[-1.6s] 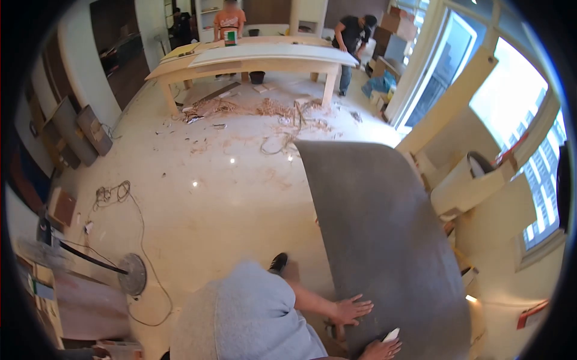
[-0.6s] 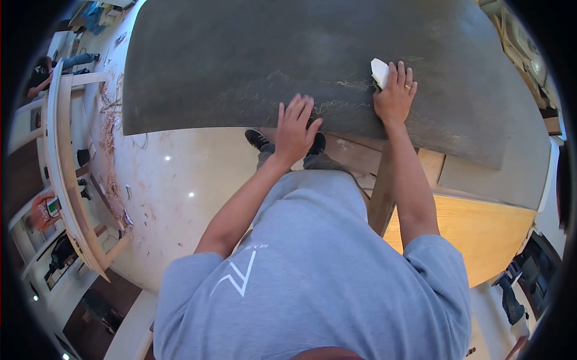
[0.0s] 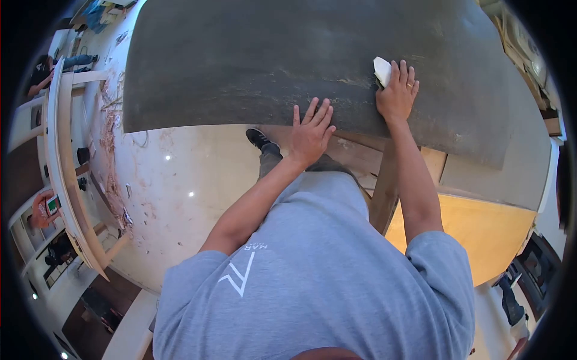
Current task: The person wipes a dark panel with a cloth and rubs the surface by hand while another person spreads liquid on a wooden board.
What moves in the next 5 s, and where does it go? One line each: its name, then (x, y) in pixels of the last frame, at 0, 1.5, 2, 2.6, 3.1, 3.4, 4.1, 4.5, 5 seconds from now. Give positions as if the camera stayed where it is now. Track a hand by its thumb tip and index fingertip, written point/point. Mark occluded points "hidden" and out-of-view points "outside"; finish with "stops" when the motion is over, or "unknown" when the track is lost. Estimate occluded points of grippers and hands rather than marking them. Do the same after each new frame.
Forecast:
left hand: (333, 129)/(329, 107) (348, 122)/(337, 93) (334, 120)/(336, 105) (337, 101)/(334, 98) (342, 103)/(337, 96) (337, 103)/(336, 96) (332, 103)/(327, 100) (331, 117)/(326, 113) (341, 131)/(334, 135)

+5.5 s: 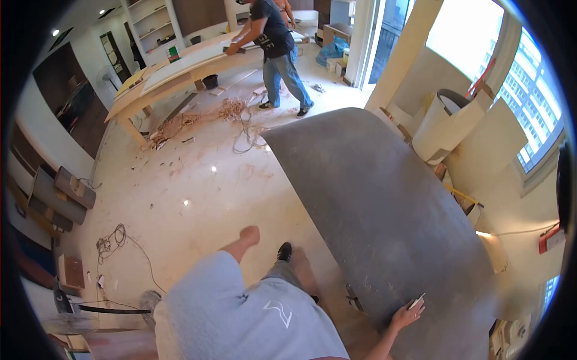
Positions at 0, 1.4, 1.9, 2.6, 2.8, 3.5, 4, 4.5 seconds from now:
left hand: (257, 237)/(256, 236) (375, 296)/(383, 301) (378, 290)/(382, 292) (359, 293)/(374, 291) (353, 288)/(367, 288) (354, 289)/(365, 287) (364, 290)/(364, 287) (363, 289)/(363, 286)

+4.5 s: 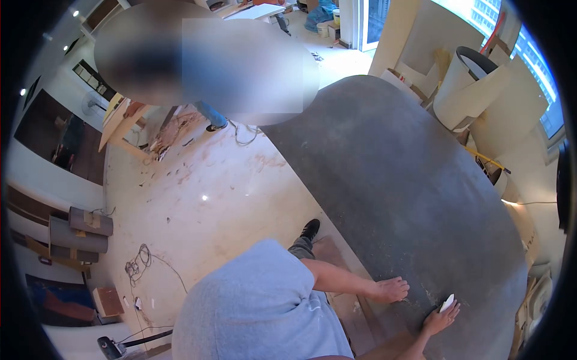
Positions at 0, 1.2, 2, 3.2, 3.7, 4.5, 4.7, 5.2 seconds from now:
left hand: (398, 299)/(399, 296) (374, 295)/(388, 301) (409, 291)/(410, 290) (397, 302)/(400, 296) (382, 300)/(400, 294) (380, 303)/(400, 297) (367, 300)/(385, 298) (360, 318)/(378, 321)

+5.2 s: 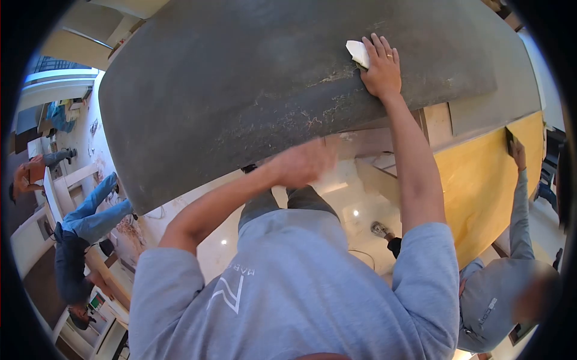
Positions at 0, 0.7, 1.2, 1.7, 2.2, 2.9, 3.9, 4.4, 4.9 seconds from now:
white cloth: (359, 54) (323, 85) (361, 67) (340, 86) (310, 104) (314, 87) (375, 48) (381, 47) (381, 47)
left hand: (323, 171)/(337, 148) (264, 87)/(259, 68) (258, 87)/(259, 71) (258, 88)/(259, 72) (256, 89)/(258, 73) (253, 88)/(255, 71) (255, 87)/(257, 73) (265, 89)/(258, 71) (265, 87)/(261, 71)
right hand: (362, 65)/(365, 38) (340, 85)/(325, 71) (352, 77)/(345, 66) (339, 88)/(333, 78) (329, 93)/(321, 81) (322, 89)/(322, 76) (373, 57)/(390, 38) (298, 70)/(334, 57) (301, 70)/(336, 65)

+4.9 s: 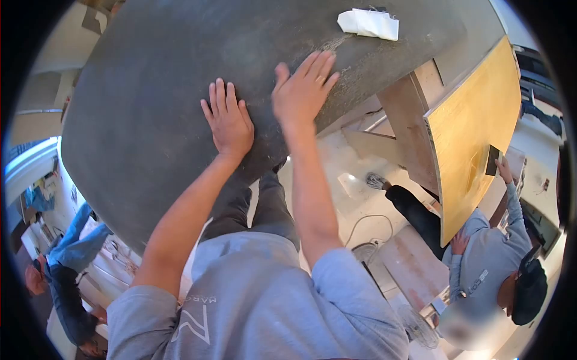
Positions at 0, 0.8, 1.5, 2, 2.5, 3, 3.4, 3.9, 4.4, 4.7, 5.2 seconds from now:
white cloth: (370, 23) (370, 23) (374, 14) (380, 13) (383, 13) stops
left hand: (242, 101)/(230, 82) (248, 102)/(243, 80) (246, 107)/(247, 85) (245, 106)/(246, 84) (246, 108)/(252, 87) stops
right hand: (279, 68)/(319, 52) (271, 70)/(310, 59) (345, 30)/(379, 30) unknown

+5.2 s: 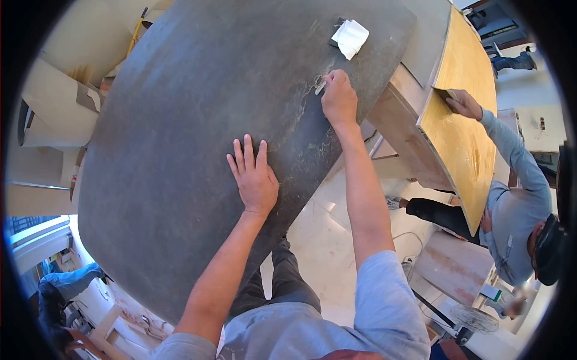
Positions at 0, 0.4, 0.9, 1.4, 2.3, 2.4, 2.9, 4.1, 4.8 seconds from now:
right hand: (326, 78)/(332, 79) (338, 59)/(336, 66) (315, 93)/(318, 88) (326, 80)/(329, 78) (315, 85)/(317, 83) (318, 81)/(320, 77) (318, 81)/(330, 68) (291, 91)/(322, 74) (308, 89)/(336, 72)

